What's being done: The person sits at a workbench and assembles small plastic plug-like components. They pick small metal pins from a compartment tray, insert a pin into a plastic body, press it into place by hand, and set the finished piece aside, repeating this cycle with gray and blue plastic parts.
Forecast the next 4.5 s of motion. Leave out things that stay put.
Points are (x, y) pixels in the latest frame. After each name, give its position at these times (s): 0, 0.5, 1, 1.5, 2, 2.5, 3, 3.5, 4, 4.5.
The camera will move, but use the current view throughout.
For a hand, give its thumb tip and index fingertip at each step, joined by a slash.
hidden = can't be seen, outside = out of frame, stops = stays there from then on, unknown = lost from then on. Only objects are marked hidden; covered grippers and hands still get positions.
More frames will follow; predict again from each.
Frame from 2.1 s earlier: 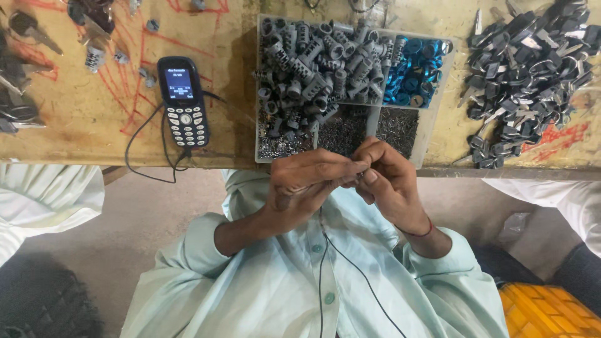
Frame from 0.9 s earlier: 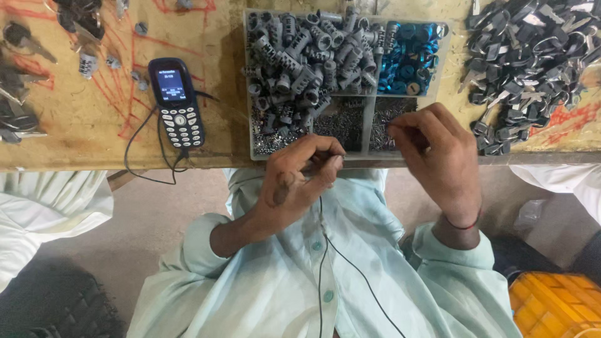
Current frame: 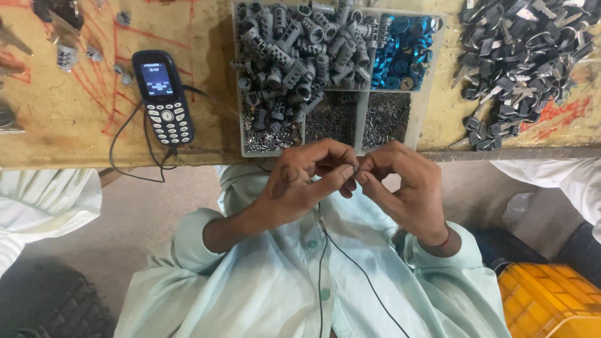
gray lock cylinder: hidden hidden hidden hidden hidden (363, 136) (361, 167) (355, 156) hidden hidden
left hand: (346, 170)/(351, 166) (346, 173)/(351, 166) (347, 176)/(350, 168) (332, 157)/(338, 149) (338, 166)/(340, 161) (340, 180)/(345, 171) (343, 175)/(342, 170) (347, 164)/(342, 149) (342, 182)/(351, 170) (346, 179)/(345, 176)
right hand: (361, 175)/(367, 171) (363, 170)/(369, 166) (359, 168)/(365, 167) (352, 150)/(349, 139) (366, 121)/(368, 105) (366, 145)/(368, 123) (367, 163)/(359, 150) (354, 160)/(352, 144) (433, 61)/(439, 58) (383, 175)/(371, 164)

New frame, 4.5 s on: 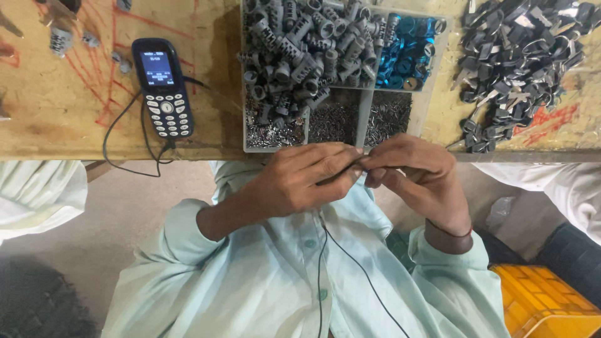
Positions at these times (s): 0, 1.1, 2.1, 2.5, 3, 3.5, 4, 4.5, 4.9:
gray lock cylinder: hidden (343, 168) (344, 164) (374, 143) (416, 113) (464, 78) stops
blue cylinder cap: hidden (354, 170) (354, 166) (351, 168) (401, 133) (462, 90) stops
pair of black-headed keys: hidden (510, 68) (410, 157) (396, 163) (382, 163) (451, 112) stops
left hand: (346, 178)/(345, 174) (350, 177)/(356, 158) (350, 173)/(356, 152) (340, 167)/(351, 148) (351, 181)/(352, 152) (269, 160)/(285, 140) (277, 164)/(293, 136) (305, 151)/(306, 139) (327, 154)/(338, 144)
right hand: (381, 174)/(370, 163) (507, 71)/(500, 74) (409, 155)/(422, 133) (388, 157)/(387, 131) (389, 166)/(379, 127) (351, 131)/(352, 117) (354, 131)/(349, 124) (358, 137)/(359, 131) (362, 147)/(357, 143)

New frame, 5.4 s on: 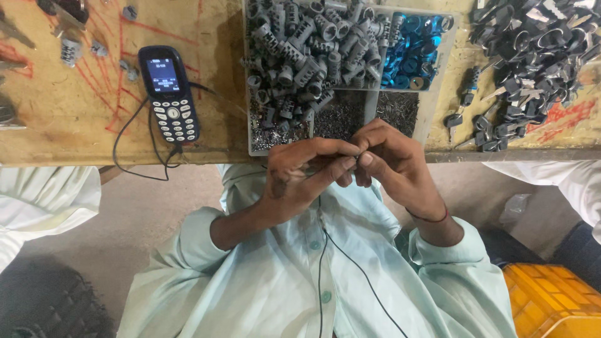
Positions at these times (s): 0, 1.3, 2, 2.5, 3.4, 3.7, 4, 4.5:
gray lock cylinder: hidden hidden hidden (356, 121) (353, 171) (353, 182) (350, 166) hidden
left hand: (346, 163)/(353, 148) (350, 166)/(351, 159) (348, 179)/(350, 171) (342, 187)/(343, 185) (346, 178)/(338, 175) (345, 188)/(335, 186) (352, 173)/(345, 163) (348, 187)/(351, 177)
right hand: (367, 157)/(360, 152) (387, 155)/(392, 149) (351, 181)/(355, 175) (343, 106)/(346, 95) (365, 178)/(354, 164) (362, 186)/(353, 174) (365, 172)/(354, 160) (432, 53)/(439, 56)

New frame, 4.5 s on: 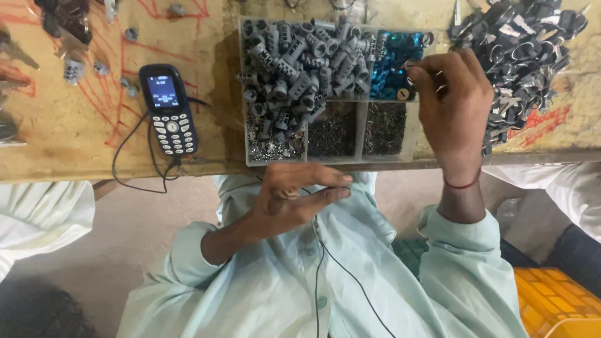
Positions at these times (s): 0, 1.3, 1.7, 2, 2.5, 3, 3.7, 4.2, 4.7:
gray lock cylinder: hidden (352, 184) (337, 191) (346, 196) (336, 159) (346, 159) stops
blue cylinder cap: (409, 69) (381, 159) hidden hidden hidden hidden hidden hidden hidden
left hand: (342, 195)/(345, 185) (333, 198)/(335, 192) (335, 205)/(329, 189) (343, 209)/(340, 193) (340, 170)/(338, 150) (339, 171)/(341, 143) (333, 168)/(347, 139) (333, 169)/(346, 143) (331, 172)/(348, 138)
right hand: (416, 67)/(423, 70) (384, 154)/(389, 147) (348, 133)/(340, 120) (334, 132)/(337, 128) (371, 146)/(367, 146) (363, 155)/(365, 155) (357, 159)/(359, 155) (362, 156)/(361, 155) (405, 146)/(404, 147)

